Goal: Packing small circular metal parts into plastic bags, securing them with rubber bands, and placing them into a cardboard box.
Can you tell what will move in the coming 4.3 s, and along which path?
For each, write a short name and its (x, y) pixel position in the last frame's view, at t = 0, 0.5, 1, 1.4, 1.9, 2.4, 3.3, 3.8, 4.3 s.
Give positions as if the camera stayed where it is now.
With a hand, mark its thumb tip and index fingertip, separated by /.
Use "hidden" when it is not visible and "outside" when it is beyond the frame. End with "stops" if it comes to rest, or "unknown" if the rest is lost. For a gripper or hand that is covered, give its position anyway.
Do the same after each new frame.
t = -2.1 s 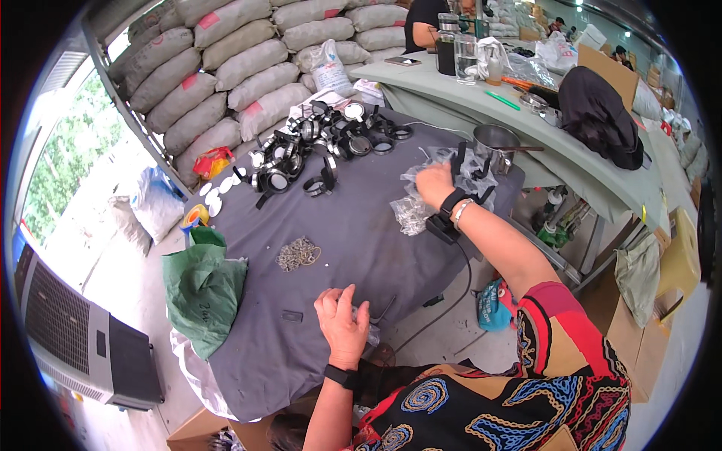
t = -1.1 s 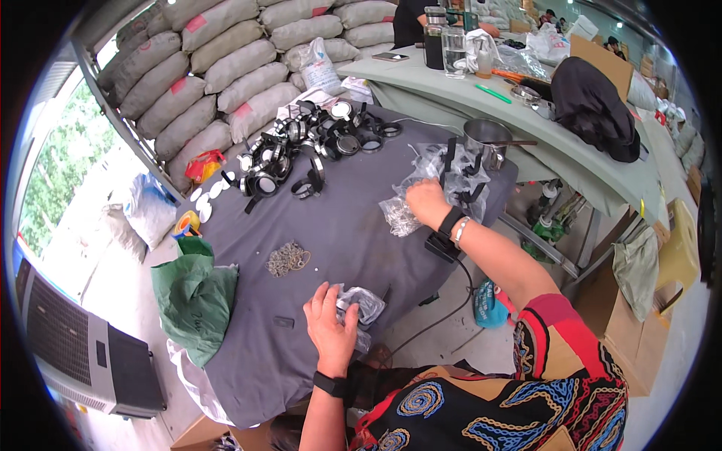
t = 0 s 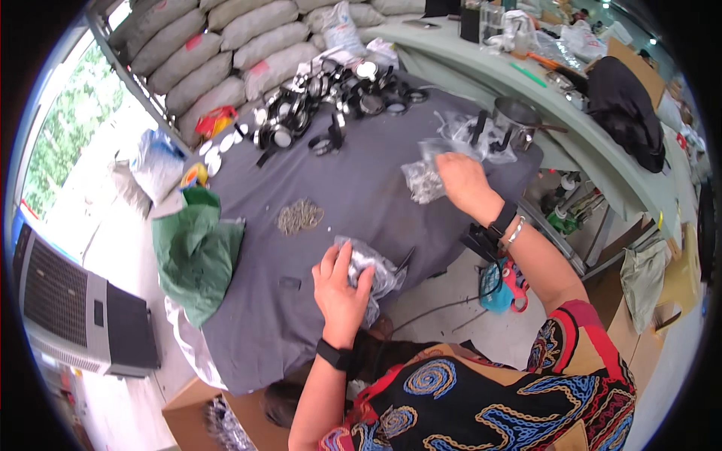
stack of bagged metal lids: (368, 274) (360, 275) (368, 264) (367, 261) (368, 261) (367, 263) (201, 447) (256, 424) (281, 417)
metal lid in clear plastic bag: (438, 156) (362, 246) (374, 240) (360, 249) hidden hidden hidden hidden hidden
metal lid in clear plastic bag: (465, 129) (465, 129) (452, 128) (358, 192) (359, 241) (352, 254) outside hidden hidden
left hand: (366, 272)/(347, 246) (363, 277)/(346, 245) (368, 274)/(350, 243) (365, 272)/(348, 239) (368, 273)/(338, 239) (368, 286)/(340, 245) outside/(179, 446) (267, 426)/(241, 427) (292, 421)/(267, 420)
right hand: (440, 176)/(443, 172) (366, 239)/(367, 235) (452, 127)/(452, 128) (377, 194)/(384, 192) (379, 261)/(366, 255) (379, 266)/(363, 263) (199, 445)/(195, 445) (257, 421)/(253, 419) (283, 418)/(280, 412)

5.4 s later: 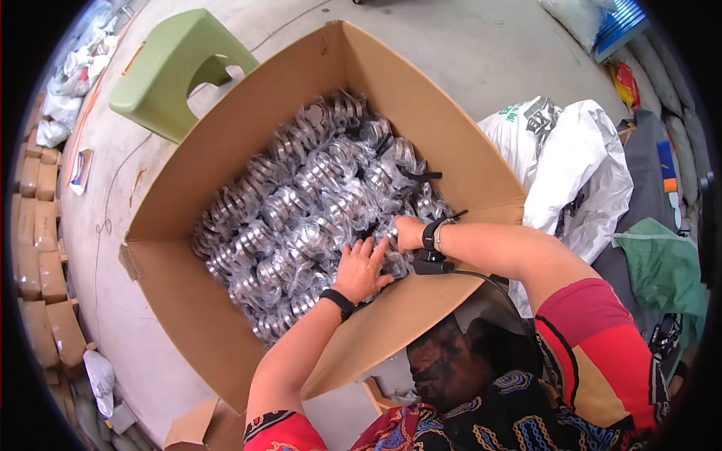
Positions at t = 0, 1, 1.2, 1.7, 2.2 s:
left hand: (389, 278)/(384, 236) (590, 389)/(597, 373) (605, 365)/(610, 358) (592, 357)/(600, 352) (591, 361)/(598, 357)
right hand: (400, 251)/(400, 233) (600, 389)/(600, 370) (622, 389)/(624, 382) (635, 364)/(641, 363) (644, 331)/(655, 325)

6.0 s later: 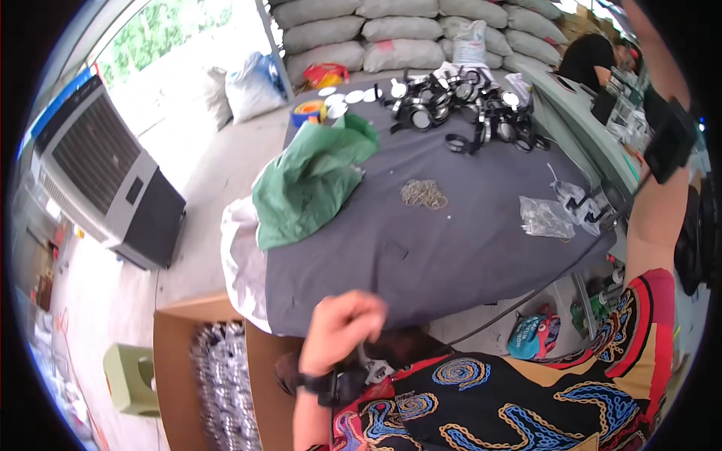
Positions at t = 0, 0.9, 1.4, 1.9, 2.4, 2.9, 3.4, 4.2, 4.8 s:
round metal lid with black handle: hidden hidden hidden hidden (419, 118) (389, 105) (409, 119) hidden hidden
round metal lid with black handle: hidden hidden hidden hidden hidden hidden hidden (385, 103) (421, 122)
left hand: (379, 326)/(375, 317) (378, 261)/(367, 246) (381, 259)/(370, 248) (404, 253)/(402, 251) (371, 242)/(369, 239) (370, 249)/(371, 247) stops

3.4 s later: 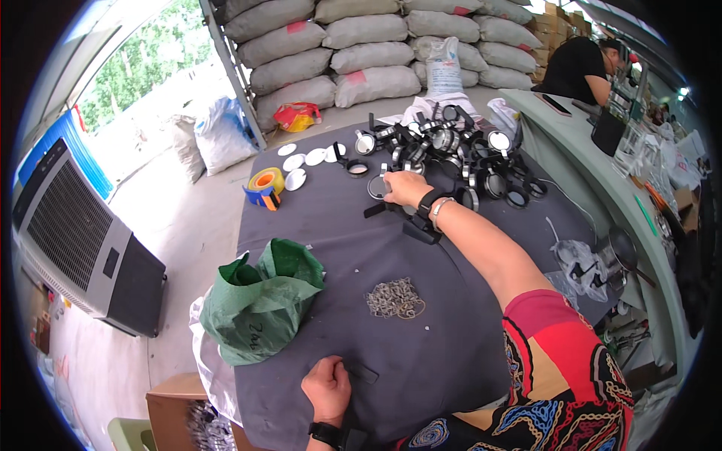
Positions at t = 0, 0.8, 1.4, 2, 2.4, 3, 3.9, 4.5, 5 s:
round metal lid with black handle: hidden (349, 181) (392, 213) stops
bunch of black-handled metal lids: hidden hidden (444, 140) (439, 135) (428, 133) (436, 141) (433, 159) (436, 186) (446, 211)
right hand: (390, 199)/(390, 183) (355, 196)/(367, 178) (419, 213)/(418, 212) (423, 155)/(428, 135) (422, 145)/(423, 134) (426, 173)/(428, 152) (429, 164)/(430, 156) (429, 199)/(437, 185) (445, 169)/(461, 164)

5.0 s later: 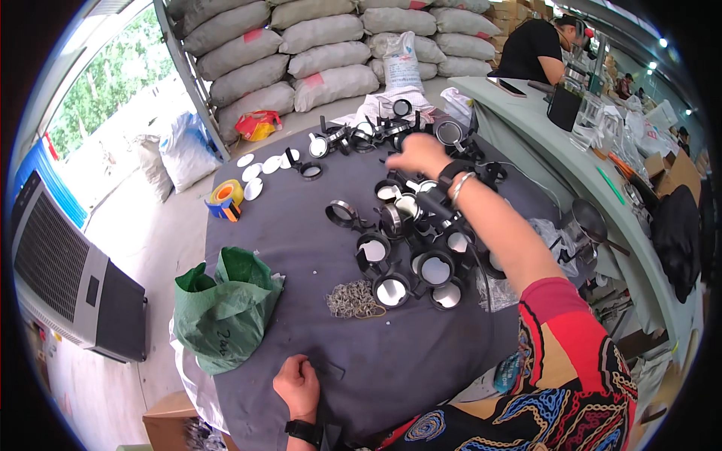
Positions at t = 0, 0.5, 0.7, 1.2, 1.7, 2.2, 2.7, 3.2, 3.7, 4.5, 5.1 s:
round metal lid with black handle: (449, 133) (443, 139) (439, 143) (425, 162) hidden hidden hidden hidden hidden hidden hidden
dark bundled cloth: (675, 239) (675, 239) (675, 239) (675, 239) (675, 239) (675, 239) (675, 239) (675, 239) (675, 239) (691, 260) (689, 267)
left hand: (304, 364)/(305, 362) (308, 364)/(310, 363) (309, 362)/(310, 360) (308, 356)/(309, 353) (295, 348)/(294, 344) (284, 349)/(281, 342) (326, 342)/(327, 342) (394, 355)/(393, 349) (399, 363)/(399, 355) (402, 363)/(402, 356) (417, 358)/(414, 348)
right hand: (394, 164)/(411, 157) (446, 159)/(447, 132) (448, 166)/(444, 136) (437, 169)/(427, 162) (468, 340)/(476, 343) (461, 342)/(469, 349) (459, 343)/(468, 350) (455, 346)/(463, 349) (649, 210)/(653, 197) (680, 242)/(691, 240) (634, 227)/(640, 214)

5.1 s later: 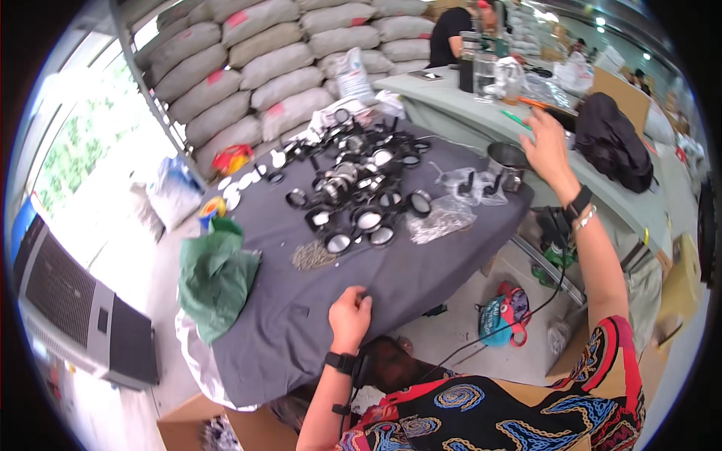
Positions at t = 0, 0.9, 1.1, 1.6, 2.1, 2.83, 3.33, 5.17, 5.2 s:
left hand: (366, 299)/(361, 291) (273, 348)/(271, 344) (252, 364)/(251, 360) (276, 407)/(281, 407) outside outside outside (282, 242)/(281, 244) (282, 241)/(281, 244)
right hand: (525, 134)/(527, 122) (345, 293)/(344, 288) (375, 279)/(375, 273) (400, 300)/(393, 277) (425, 312)/(386, 292) (437, 308)/(396, 294) (453, 301)/(415, 284) (421, 302)/(399, 300) (414, 296)/(398, 295)

